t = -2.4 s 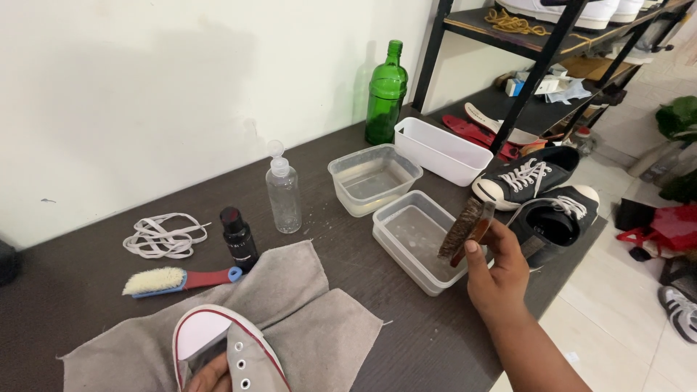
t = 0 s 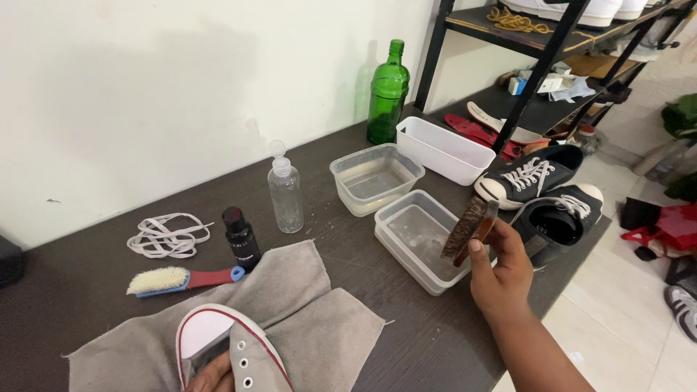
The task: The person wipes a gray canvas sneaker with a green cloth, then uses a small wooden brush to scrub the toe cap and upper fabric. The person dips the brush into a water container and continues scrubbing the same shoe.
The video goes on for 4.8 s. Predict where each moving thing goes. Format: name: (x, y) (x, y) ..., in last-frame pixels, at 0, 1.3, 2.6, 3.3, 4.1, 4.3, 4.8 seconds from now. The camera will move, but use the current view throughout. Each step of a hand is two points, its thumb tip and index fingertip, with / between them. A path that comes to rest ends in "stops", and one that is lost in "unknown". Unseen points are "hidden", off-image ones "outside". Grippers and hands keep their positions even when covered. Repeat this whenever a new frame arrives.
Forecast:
small wooden brush: (470, 230) (480, 226) (481, 226) (407, 283) outside (236, 353) (210, 375)
gray canvas sneaker with white toe cap: (237, 359) (236, 358) (238, 373) outside outside outside outside
left hand: (226, 373)/(240, 346) (194, 386)/(201, 386) (212, 372)/(247, 343) (214, 384)/(246, 359) (206, 382)/(237, 354) (213, 378)/(240, 357) (223, 368)/(236, 356)
right hand: (477, 242)/(490, 219) (477, 247)/(498, 224) (473, 243)/(497, 221) (412, 302)/(416, 295) outside outside/(217, 346) outside/(203, 381)

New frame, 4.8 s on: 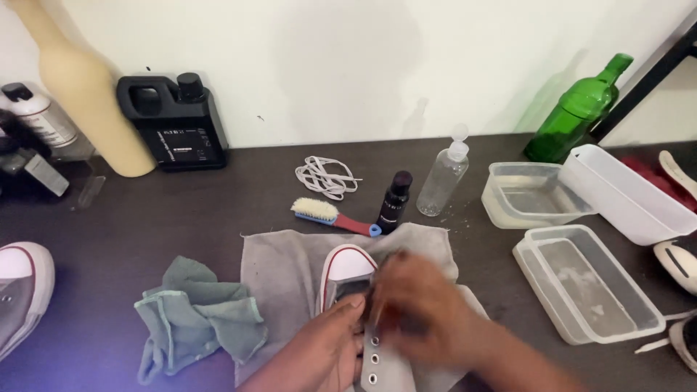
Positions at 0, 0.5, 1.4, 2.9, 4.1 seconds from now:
small wooden brush: (383, 305) (379, 325) (384, 329) hidden hidden
gray canvas sneaker with white toe cap: (366, 329) (357, 310) (357, 302) (364, 310) (369, 313)
left hand: (363, 304)/(375, 300) (359, 299)/(382, 286) (359, 297)/(385, 288) (369, 306)/(380, 305) (368, 300)/(393, 300)
right hand: (380, 332)/(374, 307) (377, 342)/(373, 309) (410, 341)/(373, 316) (384, 348)/(375, 344) (390, 370)/(378, 363)

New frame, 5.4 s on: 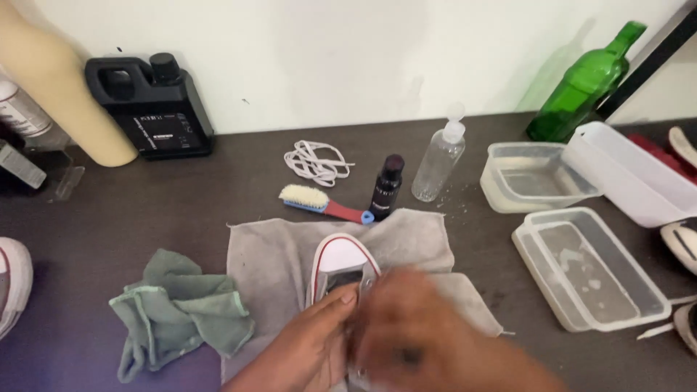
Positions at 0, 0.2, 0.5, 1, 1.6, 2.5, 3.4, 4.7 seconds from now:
small wooden brush: (364, 332) (357, 342) (357, 337) (394, 270) (393, 270) (397, 280) (399, 297) (380, 328)
gray canvas sneaker with white toe cap: (353, 307) (355, 306) (356, 304) (364, 318) (364, 319) (364, 317) (363, 316) (364, 308)
right hand: (369, 351)/(363, 339) (370, 352)/(357, 354) (367, 349)/(359, 344) (374, 294)/(371, 290) (369, 293)/(367, 288) (367, 304)/(369, 298) (373, 317)/(373, 317) (389, 377)/(368, 381)

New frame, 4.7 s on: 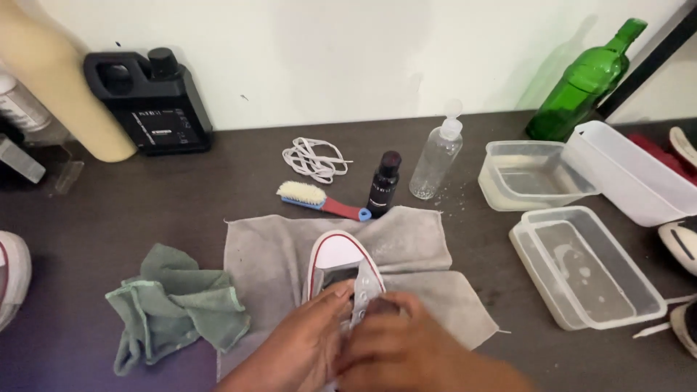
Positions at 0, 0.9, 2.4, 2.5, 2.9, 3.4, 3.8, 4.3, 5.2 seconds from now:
small wooden brush: (370, 327) (358, 340) (362, 318) (387, 307) (385, 332) (399, 313) (402, 324) (405, 338) (380, 328)
gray canvas sneaker with white toe cap: (356, 307) (344, 310) (348, 302) (353, 312) (351, 311) (356, 314) (357, 313) (364, 317) (359, 324)
left hand: (352, 294)/(369, 290) (351, 289)/(373, 289) (356, 293)/(365, 300) (347, 284)/(374, 282) (349, 287)/(374, 290) (348, 292)/(373, 290) (352, 289)/(384, 289) (353, 288)/(389, 291) (358, 292)/(375, 295)
right hand: (377, 375)/(358, 379) (352, 340)/(350, 325) (355, 358)/(345, 355) (359, 333)/(363, 318) (367, 338)/(363, 317) (373, 347)/(376, 335) (381, 364)/(371, 376) (395, 373)/(391, 351) (373, 336)/(375, 339)

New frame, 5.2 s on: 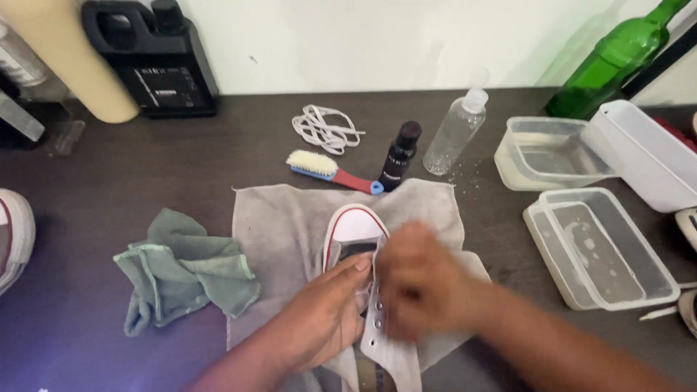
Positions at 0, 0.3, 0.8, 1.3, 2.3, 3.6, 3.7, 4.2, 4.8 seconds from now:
small wooden brush: (394, 299) (399, 295) (393, 337) (398, 268) (379, 331) (372, 330) (384, 293) (385, 312) (397, 264)
left hand: (370, 263)/(388, 267) (371, 266)/(392, 268) (375, 267)/(389, 275) (372, 267)/(398, 271) (370, 266)/(404, 263) (367, 264)/(402, 257) (369, 265)/(400, 262) stops
right hand: (388, 307)/(388, 311) (389, 299)/(396, 301) (391, 331)/(391, 329) (392, 258)/(398, 266) (376, 296)/(383, 287) (371, 304)/(374, 313) (376, 270)/(382, 279) (385, 278)/(388, 286) (397, 234)/(400, 243)

